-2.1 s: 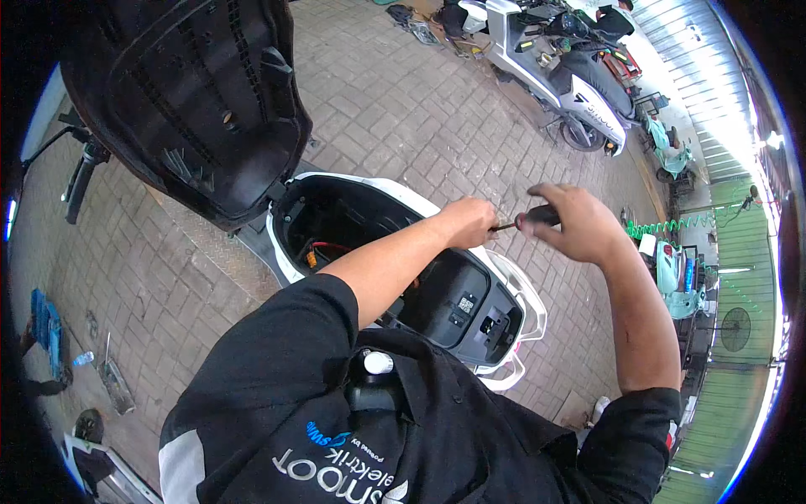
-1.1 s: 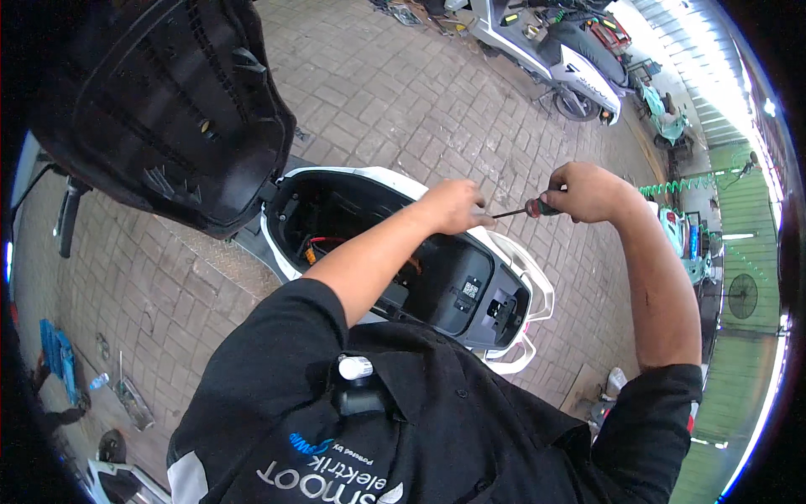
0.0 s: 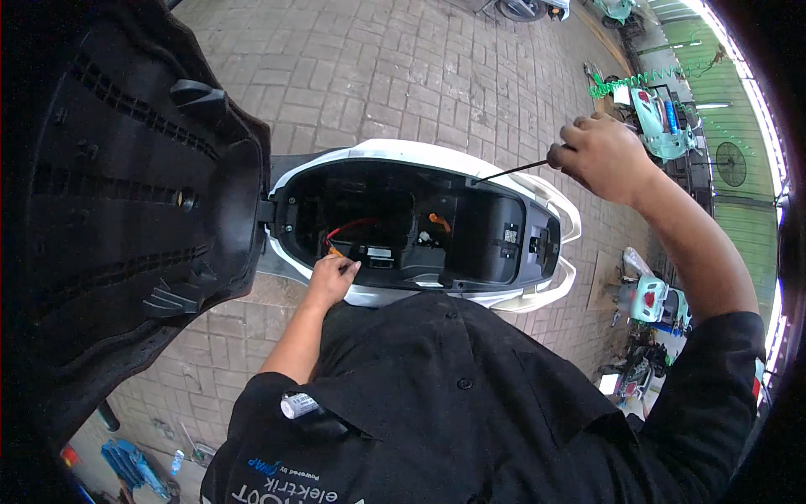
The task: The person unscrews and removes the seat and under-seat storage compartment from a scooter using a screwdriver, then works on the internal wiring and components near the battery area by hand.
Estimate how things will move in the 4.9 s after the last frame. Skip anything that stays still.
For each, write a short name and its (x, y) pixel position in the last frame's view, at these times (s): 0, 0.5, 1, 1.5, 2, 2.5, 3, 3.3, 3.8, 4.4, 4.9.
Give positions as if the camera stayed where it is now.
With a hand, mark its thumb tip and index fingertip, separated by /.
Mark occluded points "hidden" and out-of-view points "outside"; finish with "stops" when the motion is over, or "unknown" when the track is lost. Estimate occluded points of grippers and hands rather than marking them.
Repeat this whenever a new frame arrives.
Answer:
screwdriver with green and black handle: (549, 161) (568, 162) (552, 157) (516, 143) (494, 143) (497, 137) (497, 140) (498, 132) (518, 155) (559, 171) (588, 216)
right hand: (571, 162)/(583, 155) (572, 132)/(592, 140) (568, 159)/(565, 132) (549, 156)/(551, 131) (480, 180)/(473, 175) (479, 173)/(470, 165) (482, 176)/(475, 172) (482, 172)/(475, 169) (493, 174)/(482, 161) (519, 173)/(506, 160) (551, 193)/(540, 180)

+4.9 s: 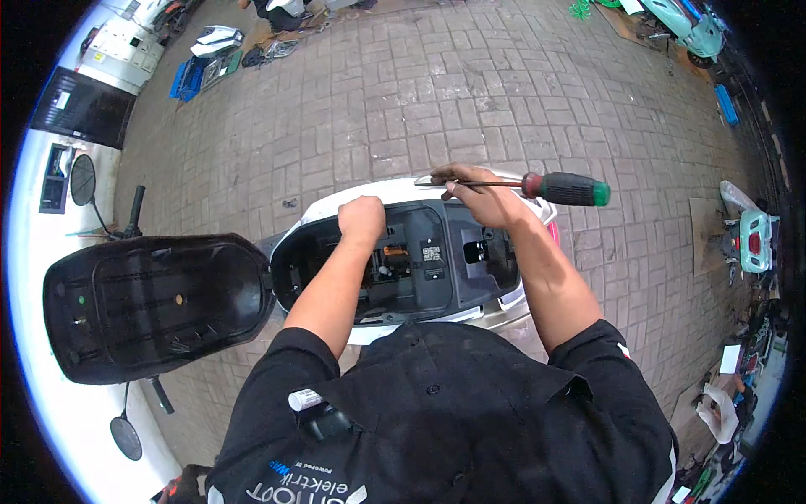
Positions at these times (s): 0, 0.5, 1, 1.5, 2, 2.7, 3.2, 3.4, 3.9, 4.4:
screwdriver with green and black handle: (539, 186) (602, 212) (561, 182) (366, 225) (422, 203) (462, 178) (406, 222) (329, 337) (266, 349) (167, 408)
black plastic storage compartment: (397, 262) (397, 262) (397, 262) (397, 262) (397, 262) (397, 262) (397, 262) (397, 262) (397, 262) (394, 244)
left hand: (373, 215)/(372, 215) (369, 215)/(362, 214) (311, 300)/(303, 303) (316, 366)/(316, 372) (322, 312)/(320, 316) (315, 299)/(311, 296) (328, 327)/(326, 324) (337, 350)/(339, 345) (289, 344)/(293, 339) (172, 385)/(170, 381)
right hand: (451, 187)/(439, 176) (510, 194)/(495, 183) (476, 231)/(455, 223) (416, 267)/(410, 264) (446, 270)/(449, 260) (488, 266)/(491, 243) (439, 295)/(438, 279) (368, 355)/(363, 344) (387, 338)/(390, 322) (509, 230)/(530, 209)

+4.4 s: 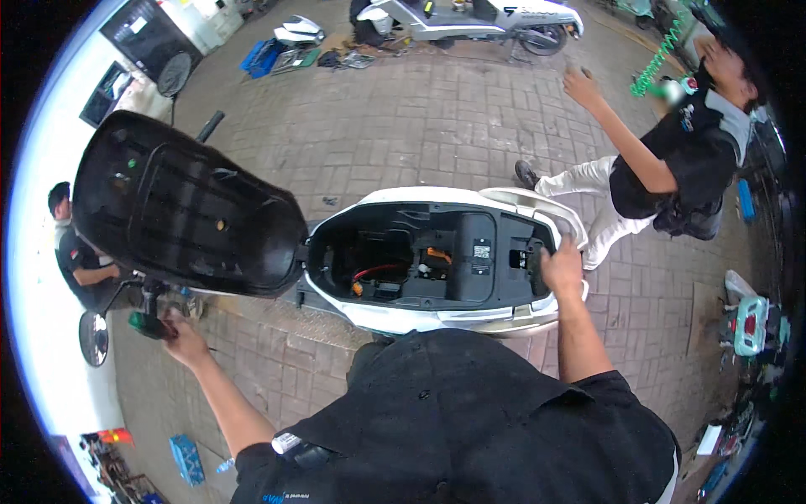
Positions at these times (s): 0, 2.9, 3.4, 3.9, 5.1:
screwdriver with green and black handle: (156, 328) hidden hidden hidden (247, 449)
brown quilted scooter seat: (186, 208) (93, 352) (160, 499) outside (223, 431)
black plastic storage compartment: (428, 256) (422, 149) (319, 256) (244, 349) (310, 377)
right hand: (544, 250)/(564, 236) outside unknown

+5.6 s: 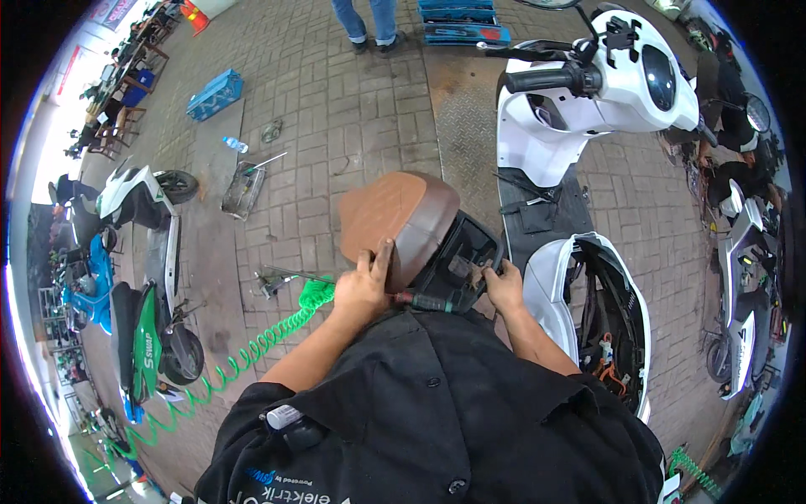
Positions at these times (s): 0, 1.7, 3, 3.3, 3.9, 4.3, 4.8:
screwdriver with green and black handle: (416, 300) (359, 220) (433, 186) (428, 172) (427, 259) (445, 314) (440, 325)
brown quilted scooter seat: (397, 227) (458, 265) (427, 323) (428, 318) (451, 391) (462, 414) (452, 418)
left hand: (398, 293)/(386, 237) (354, 219)/(348, 211) (432, 192)/(426, 183) (430, 180)/(421, 173) (421, 269)/(415, 261) (434, 320)/(427, 312) (430, 330)/(424, 321)
right hand: (486, 266)/(491, 261) (502, 340)/(506, 340) (436, 417)/(424, 406) (441, 415)/(428, 405) (477, 470)/(467, 463) (475, 483)/(470, 488) (448, 478)/(446, 488)

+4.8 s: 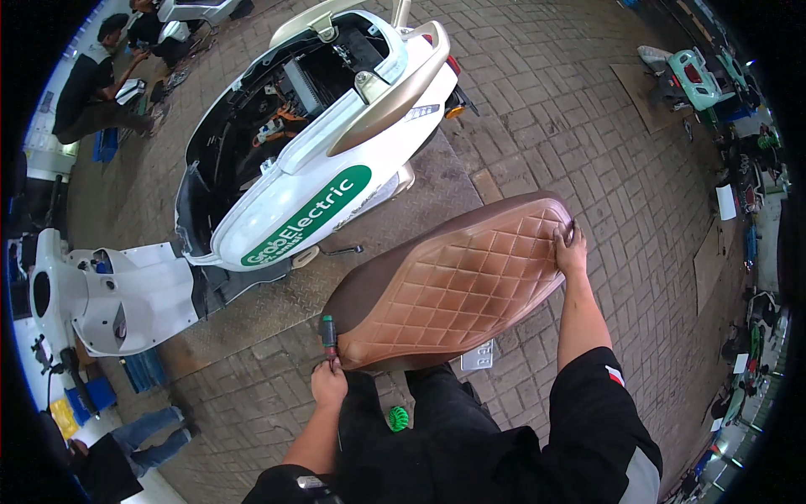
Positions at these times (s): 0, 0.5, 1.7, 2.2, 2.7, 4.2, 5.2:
screwdriver with green and black handle: (330, 348) (342, 345) (338, 318) (334, 341) (360, 359) (312, 373) (316, 383)
brown quilted scooter seat: (448, 282) (465, 285) (457, 275) (416, 267) (415, 268) (433, 262) (435, 259)
left hand: (337, 360)/(333, 366) (345, 358)/(339, 364) (337, 339)/(329, 332) (333, 355)/(332, 361) (356, 373)/(353, 374) (307, 392)/(306, 387) (310, 400)/(310, 391)
right hand: (556, 230)/(576, 221) (546, 261)/(573, 266) (527, 268)/(555, 271) (494, 246)/(526, 232) (496, 242)/(516, 232) (494, 274)/(497, 274) (480, 283)/(490, 289)

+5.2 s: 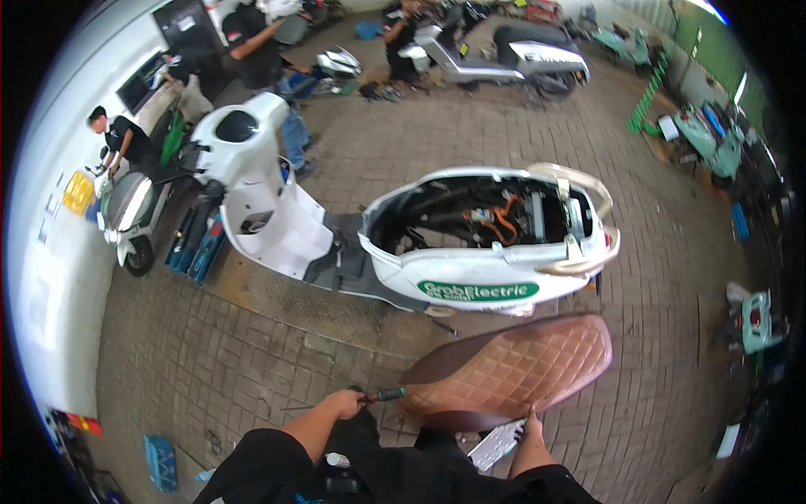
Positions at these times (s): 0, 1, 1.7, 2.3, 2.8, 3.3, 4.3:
screwdriver with green and black handle: (375, 397) (236, 384) (362, 319) (397, 310) (405, 269) (412, 224) (406, 198)
brown quilted scooter seat: (510, 372) (523, 370) (523, 370) (523, 370) (523, 370) (523, 370) (523, 348)
left hand: (361, 405)/(362, 399) (236, 391)/(231, 392) (348, 313)/(349, 308) (397, 287)/(406, 279) (409, 236)/(432, 211) (408, 218)/(415, 219) (407, 205)/(409, 210)
right hand: (529, 404)/(528, 414) (389, 368)/(406, 357) (368, 338)/(379, 323) (392, 320)/(405, 318) (393, 272)/(406, 274) (383, 248)/(394, 250) (464, 372)/(491, 391)

